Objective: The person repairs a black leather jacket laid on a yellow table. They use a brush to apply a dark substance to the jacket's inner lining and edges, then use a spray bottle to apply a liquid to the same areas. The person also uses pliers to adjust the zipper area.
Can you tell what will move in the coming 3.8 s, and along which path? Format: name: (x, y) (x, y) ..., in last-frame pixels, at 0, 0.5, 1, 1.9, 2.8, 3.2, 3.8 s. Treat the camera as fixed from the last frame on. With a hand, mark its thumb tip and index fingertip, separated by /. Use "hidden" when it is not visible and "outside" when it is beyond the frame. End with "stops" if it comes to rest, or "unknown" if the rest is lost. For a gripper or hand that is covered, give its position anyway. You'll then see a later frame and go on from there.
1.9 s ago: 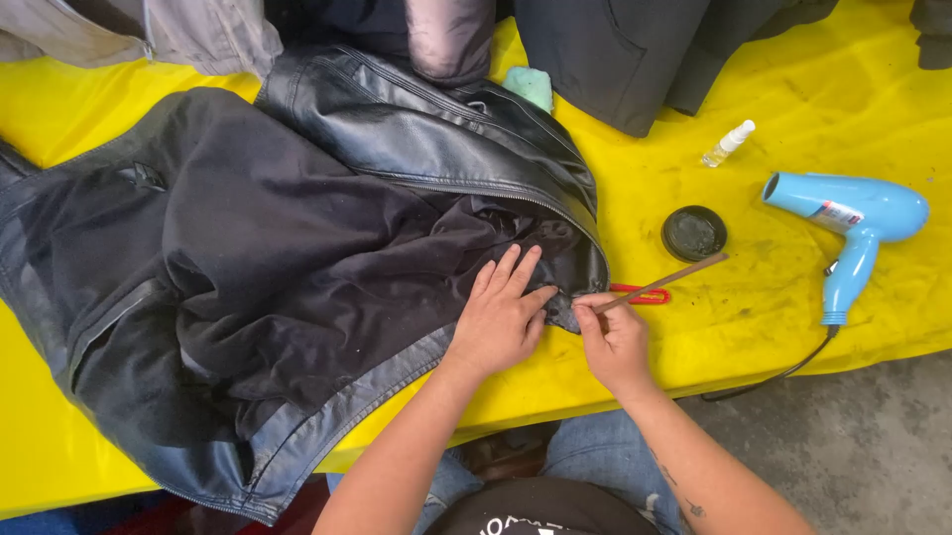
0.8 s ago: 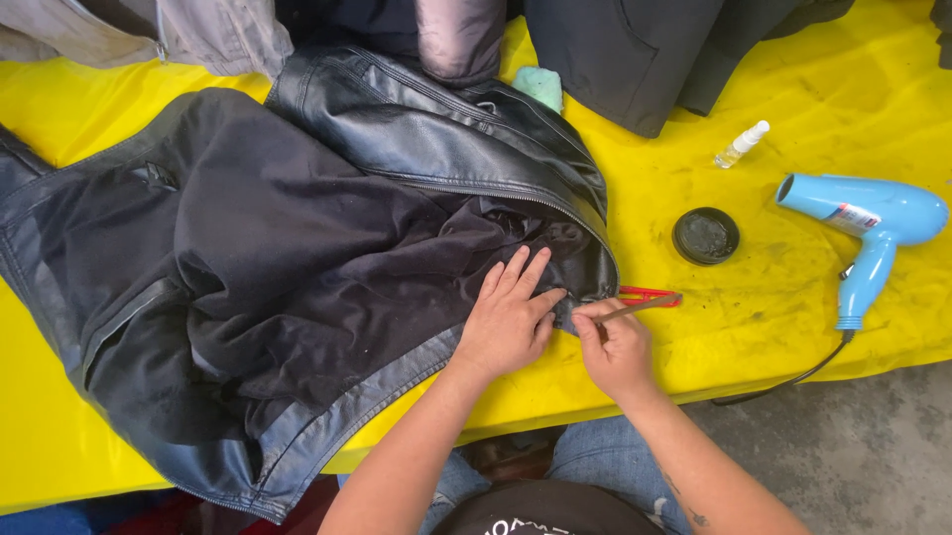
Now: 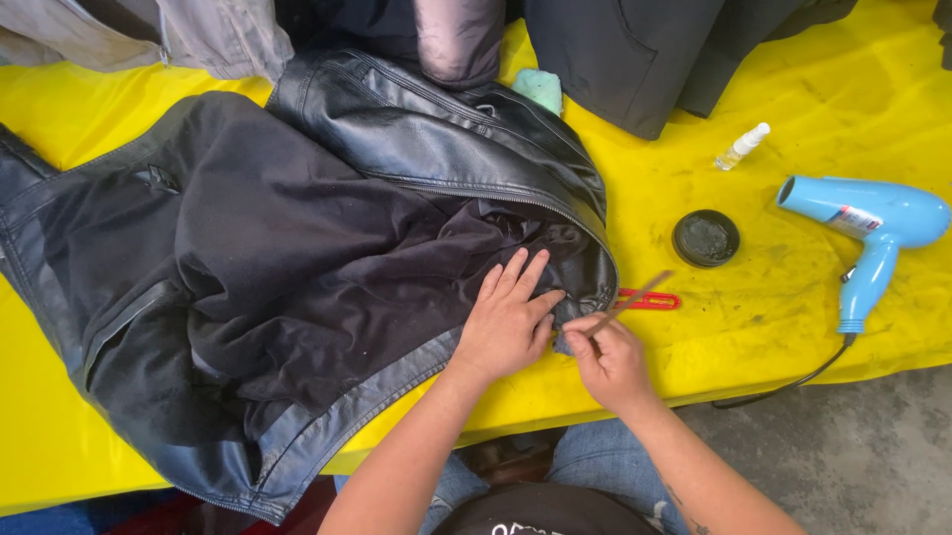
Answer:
wooden stick brush with gray tip: (613, 312) (612, 306) (613, 314) (595, 314) (608, 313) (612, 319) (640, 318)

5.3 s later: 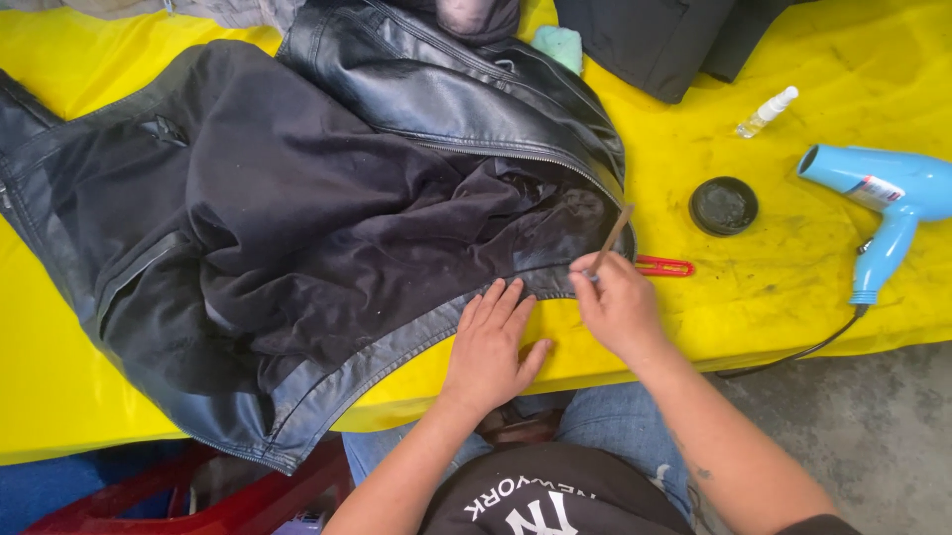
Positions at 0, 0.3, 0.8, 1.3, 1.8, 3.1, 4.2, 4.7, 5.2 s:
wooden stick brush with gray tip: (607, 247) (590, 247) (591, 258) (582, 253) (535, 273) (565, 259) (591, 259) (534, 273) (546, 263)
left hand: (547, 344)/(532, 301) (540, 345)/(523, 302) (540, 350)/(524, 304) (517, 360)/(507, 307) (465, 366)/(452, 327) (463, 363)/(448, 329) (473, 314)/(472, 290) stops
right hand: (574, 277)/(574, 273) (571, 280)/(573, 277) (558, 286)/(559, 281) (557, 286)/(558, 284) (516, 295)/(516, 292) (532, 290)/(535, 283) (550, 281)/(554, 269) (508, 299)/(507, 288) (524, 287)/(524, 280)

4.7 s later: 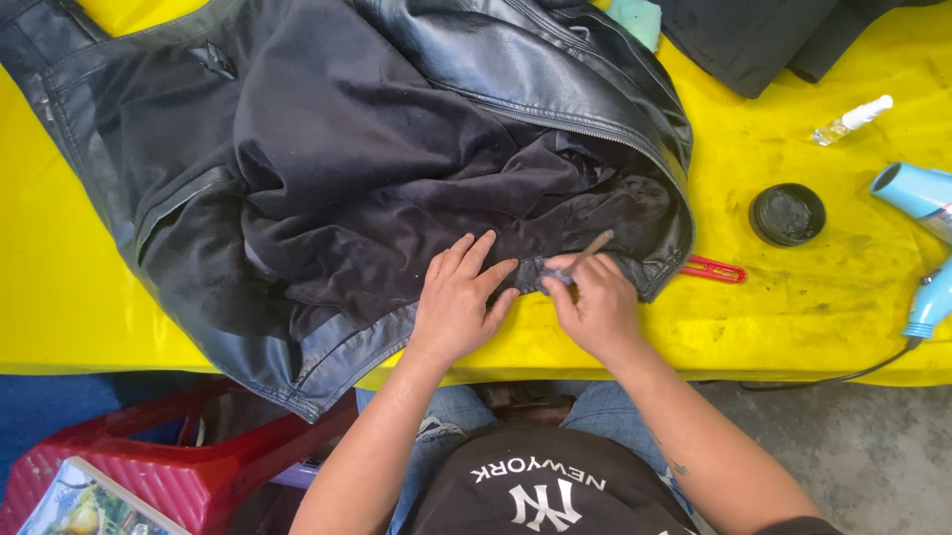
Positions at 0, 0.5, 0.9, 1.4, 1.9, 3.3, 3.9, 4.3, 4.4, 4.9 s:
wooden stick brush with gray tip: (582, 257) (595, 248) (646, 244) (652, 234) (686, 241) (721, 294) (716, 293) (713, 286) (713, 289) (708, 266)
right hand: (550, 280)/(550, 269) (568, 270)/(570, 263) (603, 269)/(608, 262) (611, 268)/(612, 260) (634, 271)/(634, 265) (653, 292)/(656, 274) (652, 288)/(655, 273) (652, 281)/(649, 272) (650, 290)/(648, 281) (646, 283)/(644, 275)

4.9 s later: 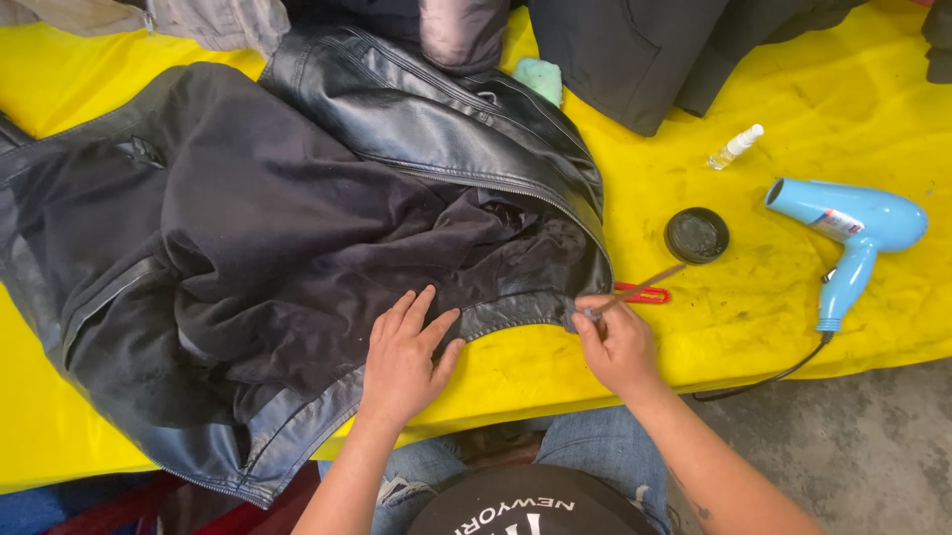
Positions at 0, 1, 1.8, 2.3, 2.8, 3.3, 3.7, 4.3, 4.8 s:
wooden stick brush with gray tip: (631, 293) (613, 300) (645, 302) (653, 291) (573, 286) (558, 284) (552, 294) (661, 259) (689, 231)
left hand: (459, 341)/(457, 316) (458, 344)/(456, 316) (458, 341)/(456, 316) (458, 341)/(455, 316) (457, 342)/(454, 317) (454, 343)/(452, 317) (454, 344)/(452, 318) (456, 343)/(451, 317) (492, 360)/(492, 330)
right hand: (578, 315)/(577, 307) (586, 308)/(585, 301) (576, 322)/(581, 322) (575, 315)/(575, 304) (540, 330)/(538, 319) (518, 333)/(513, 322) (517, 334)/(511, 325) (568, 269)/(568, 263) (603, 260)/(605, 242)

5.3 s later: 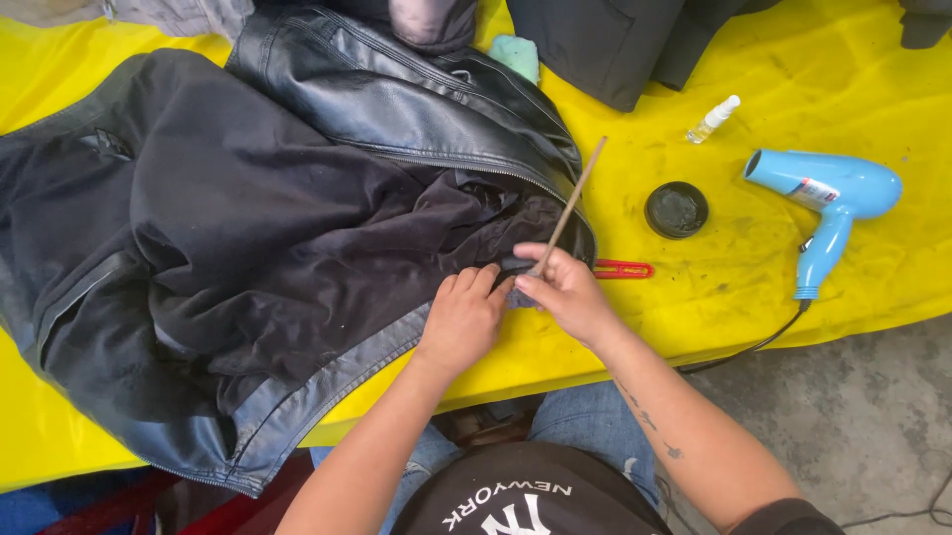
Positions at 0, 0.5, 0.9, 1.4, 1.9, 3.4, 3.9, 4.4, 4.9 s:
wooden stick brush with gray tip: (567, 213) (595, 200) (607, 212) (570, 285) (530, 247) (606, 195) stops
left hand: (501, 304)/(504, 289) (502, 348)/(501, 341) (528, 315)/(529, 283) (523, 315)/(505, 270) (523, 318)/(505, 268) (544, 370)/(542, 342) (526, 308)/(563, 318) (515, 306)/(522, 287) (527, 313)/(533, 293)
right hand: (519, 282)/(519, 250) (545, 244)/(564, 199) (572, 238)/(570, 210) (524, 291)/(520, 276) (501, 291)/(517, 281) (560, 272)/(585, 234) (595, 231)/(578, 218) (566, 255)/(567, 252) (604, 259)/(604, 237)

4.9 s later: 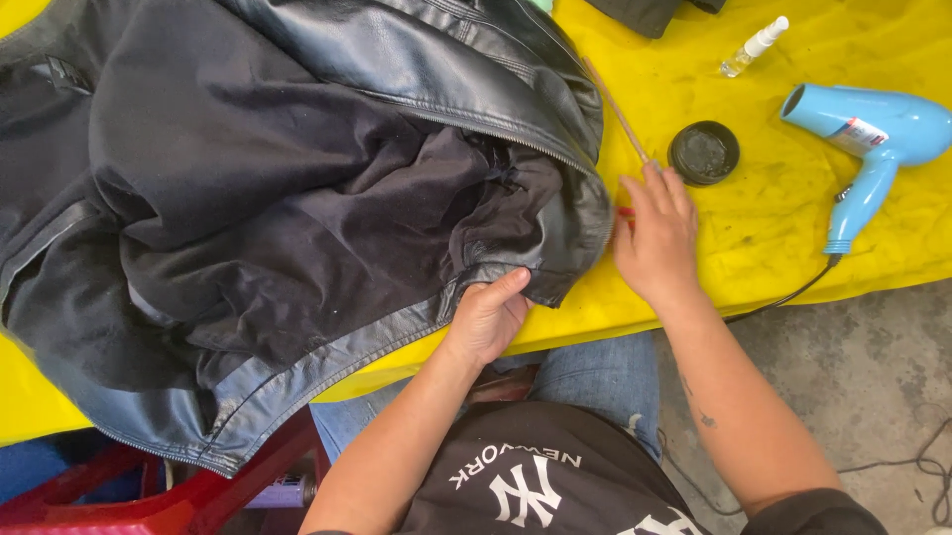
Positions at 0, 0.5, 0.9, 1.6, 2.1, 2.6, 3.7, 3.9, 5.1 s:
red-handled snips: (625, 213) (632, 248) (656, 306) (618, 280) (620, 284) (626, 277) (629, 274) (627, 287) (567, 280)
left hand: (532, 271)/(539, 249) (529, 274)/(529, 284) (542, 254)/(578, 259) (536, 264)/(549, 332) (537, 266)/(549, 332) (538, 272)/(551, 322) (540, 270)/(574, 304) (519, 253)/(562, 242) (527, 270)/(551, 265)
right hand: (619, 212)/(620, 187) (619, 251)/(623, 223) (656, 282)/(646, 272) (567, 285)/(552, 294) (568, 287)/(549, 297) (574, 284)/(552, 302) (586, 288)/(561, 297) (577, 296)/(563, 299) (553, 285)/(547, 294)

